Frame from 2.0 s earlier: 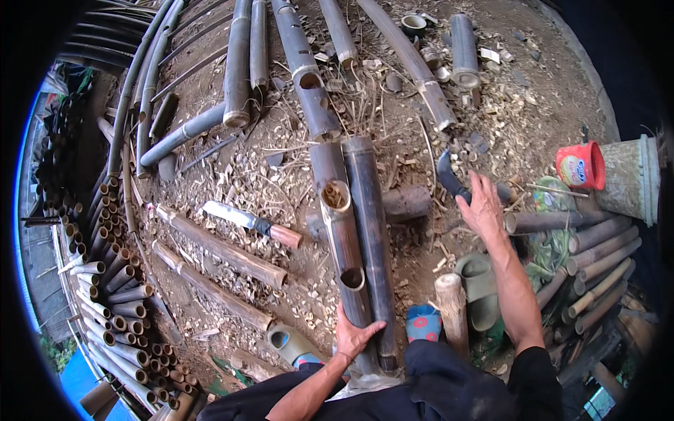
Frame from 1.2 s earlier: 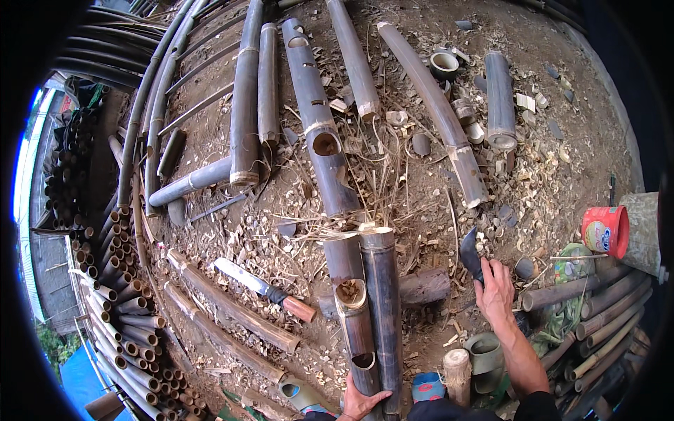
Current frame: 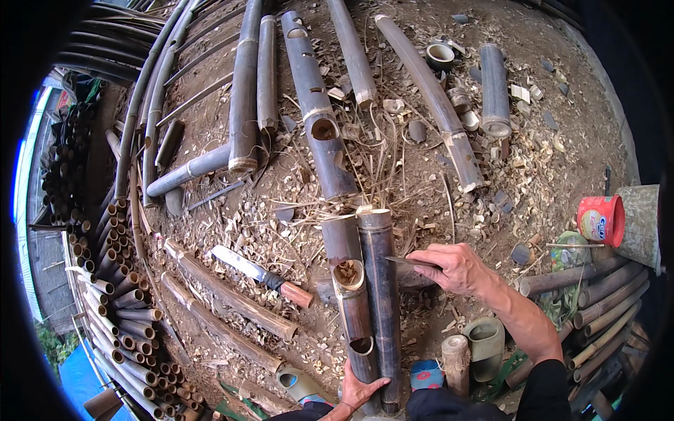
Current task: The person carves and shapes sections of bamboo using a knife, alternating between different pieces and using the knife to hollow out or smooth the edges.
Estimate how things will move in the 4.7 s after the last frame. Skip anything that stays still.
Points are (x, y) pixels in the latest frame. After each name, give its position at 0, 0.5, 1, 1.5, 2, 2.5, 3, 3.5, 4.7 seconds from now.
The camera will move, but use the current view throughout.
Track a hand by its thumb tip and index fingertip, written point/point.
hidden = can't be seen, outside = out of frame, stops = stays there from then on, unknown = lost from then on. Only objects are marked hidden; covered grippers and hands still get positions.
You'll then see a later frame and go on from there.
small dark curved carving knife: (427, 264) (476, 282) (412, 352) (410, 351) (507, 247) (493, 249) stops
bamboo section with two carved holes: (352, 302) (354, 298) (358, 305) (357, 310) (353, 318) (222, 318) (214, 332) stops
dark bamboo section: (383, 300) (383, 300) (383, 300) (383, 300) (383, 300) (383, 300) (386, 315) (393, 300) (393, 307)
left hand: (388, 380)/(353, 358) (390, 378)/(353, 353) (392, 374)/(356, 344) (391, 374)/(354, 343) (386, 367)/(352, 343) (228, 301)/(209, 309) (402, 353)/(380, 329) (411, 332)/(394, 322) (314, 311)/(313, 305)
right hand: (418, 270)/(413, 257) (470, 287)/(459, 269) (414, 356)/(404, 344) (411, 356)/(399, 346) (499, 265)/(504, 238) (487, 327)/(503, 304) (448, 377)/(472, 355) (451, 374)/(475, 353) (383, 342)/(413, 309)

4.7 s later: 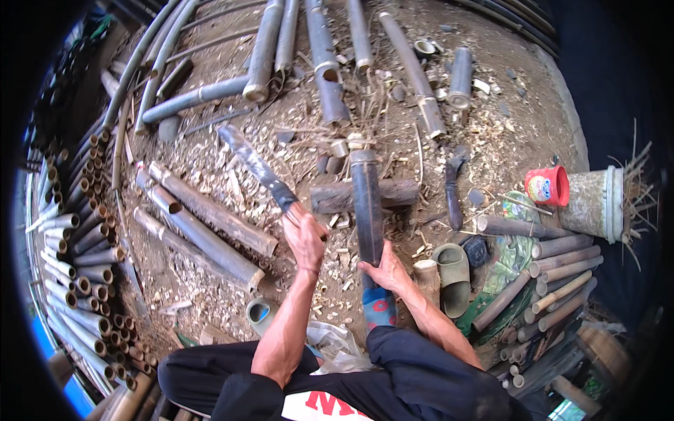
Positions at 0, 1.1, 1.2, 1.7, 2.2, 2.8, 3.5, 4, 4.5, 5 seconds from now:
machete with wooden handle: (272, 181) (530, 198) (502, 203) (404, 216) (408, 175) (394, 210) (440, 198) (444, 188) (458, 210) (356, 174)
light brown bamboo pole: (213, 209) (217, 218) (229, 222) (165, 118) (285, 203) (246, 268) (317, 184) (340, 160) (249, 174) (233, 141)
left hand: (307, 214)/(305, 212) (272, 242)/(270, 223) (290, 251)/(286, 223) (140, 104)/(140, 70) (111, 231)/(130, 202) (236, 302)/(215, 225) (297, 272)/(253, 184) (322, 252)/(274, 161) (212, 168)/(220, 147) (361, 193)/(363, 194)
right hand: (362, 262)/(387, 235) (523, 210)/(524, 205) (496, 219)/(502, 207) (406, 252)/(422, 225) (433, 221)/(393, 199) (392, 252)/(411, 227) (439, 235)/(438, 224) (448, 194)/(452, 190) (472, 214)/(471, 204) (390, 230)/(417, 184)

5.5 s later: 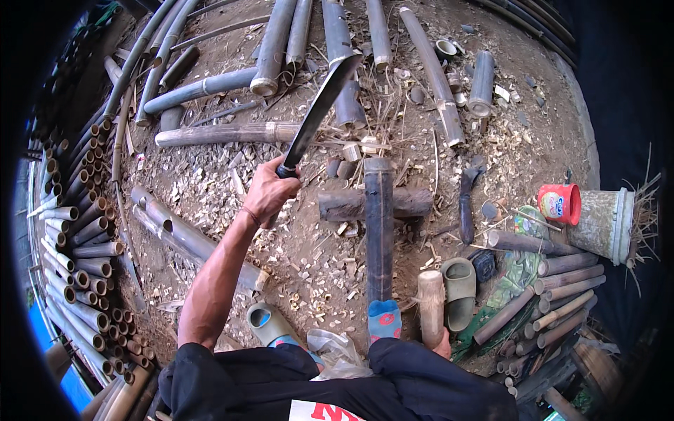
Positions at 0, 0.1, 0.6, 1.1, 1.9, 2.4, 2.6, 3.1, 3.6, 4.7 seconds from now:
machete with wooden handle: (301, 142) (302, 151) (316, 185) (314, 188) (309, 187) (317, 185) (324, 169) (321, 235) (318, 232) (316, 223)
frayed wooden club mallet: (431, 308) (432, 304) (431, 291) (513, 210) (417, 194) (420, 181) (434, 165) (487, 172) (467, 178) (422, 239)
left hand: (295, 184)/(298, 176) (290, 189)/(291, 184) (309, 192)/(280, 195) (306, 194)/(278, 195) (312, 193)/(287, 196) (309, 190)/(276, 195) (316, 173)/(279, 167) (292, 245)/(290, 234) (290, 243)/(287, 234) (286, 230)/(282, 225)
right hand: (421, 345)/(444, 323) (423, 345)/(448, 318) (432, 335)/(455, 298) (496, 278)/(516, 222) (438, 219)/(449, 162) (434, 233)/(448, 172) (445, 231)/(467, 171) (476, 237)/(501, 182) (465, 243)/(488, 185) (450, 243)/(442, 221)

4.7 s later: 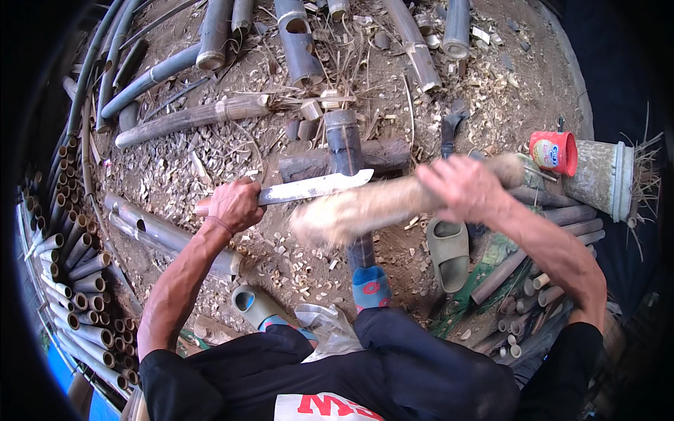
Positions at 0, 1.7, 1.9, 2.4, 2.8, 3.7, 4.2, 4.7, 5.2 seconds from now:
machete with wooden handle: (285, 193) (285, 152) (286, 154) (287, 199) (283, 203) (282, 183) (190, 145) (222, 142) (218, 154)
frayed wooden club mallet: (400, 200) (403, 142) (438, 112) (438, 108) (402, 136) (404, 186) (409, 224) (402, 240) (396, 253)
left hand: (255, 204)/(250, 200) (268, 160)/(231, 174) (267, 161)/(229, 174) (259, 210)/(251, 192) (257, 212)/(249, 199) (254, 195)/(247, 185) (197, 135)/(209, 148) (241, 160)/(213, 156) (315, 203)/(304, 179)
right hand: (435, 201)/(423, 176) (429, 195)/(443, 125) (426, 178)/(444, 109) (450, 176)/(466, 107) (437, 200)/(443, 132) (431, 186)/(412, 166) (419, 273)/(440, 241) (455, 214)/(473, 194) (452, 160)/(461, 141)

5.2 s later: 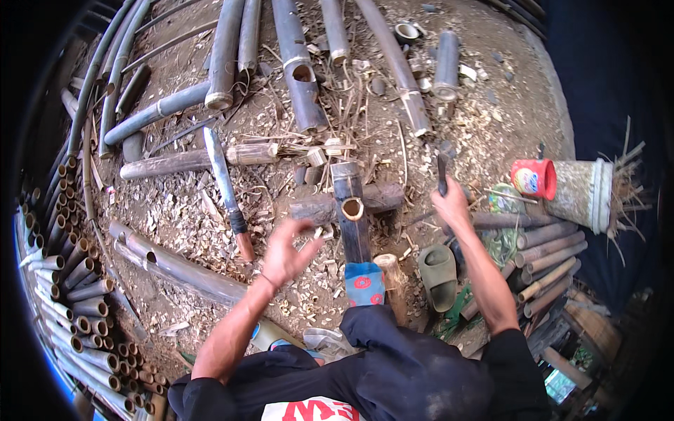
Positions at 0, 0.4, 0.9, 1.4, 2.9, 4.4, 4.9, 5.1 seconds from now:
small dark curved carving knife: (443, 179) (380, 188) (355, 225) (341, 166) (338, 216) (332, 236) (366, 243) (328, 233)
left hand: (320, 243)/(310, 222) (375, 225)/(409, 225) (359, 242)/(348, 260) (355, 207)/(374, 203) (305, 243)/(306, 229) (294, 270)/(299, 256) (369, 294)/(356, 270) (322, 275)/(315, 265)
right hand: (437, 196)/(445, 178) (410, 237)/(401, 215) (353, 270)/(356, 245) (384, 225)/(378, 216) (353, 230)/(333, 236) (343, 242)/(329, 246) (360, 248)/(359, 257) (322, 243)/(321, 249)

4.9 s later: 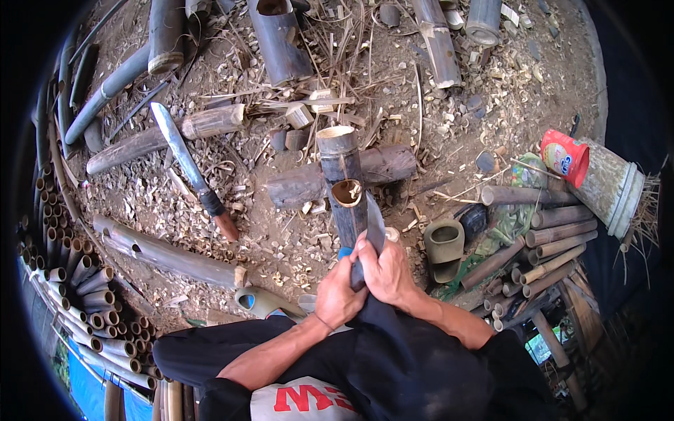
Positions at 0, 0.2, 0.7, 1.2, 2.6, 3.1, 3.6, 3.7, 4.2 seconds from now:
small dark curved carving knife: (364, 256) (317, 232) (307, 149) (398, 241) (367, 232) (360, 226) (390, 158) (399, 173) (323, 235)
left hand: (366, 281)/(354, 252) (314, 261)/(307, 248) (345, 186)/(333, 189) (395, 262)/(364, 243) (372, 219)/(387, 238) (369, 213)/(368, 246) (338, 190)/(377, 202) (347, 205)/(386, 209) (314, 276)/(299, 258)
right hand: (359, 239)/(357, 245) (313, 230)/(313, 232) (374, 187)/(350, 185) (389, 245)/(384, 225) (385, 249)/(380, 228) (372, 246)/(371, 222) (379, 194)/(383, 187) (385, 201)/(388, 190) (314, 231)/(313, 240)

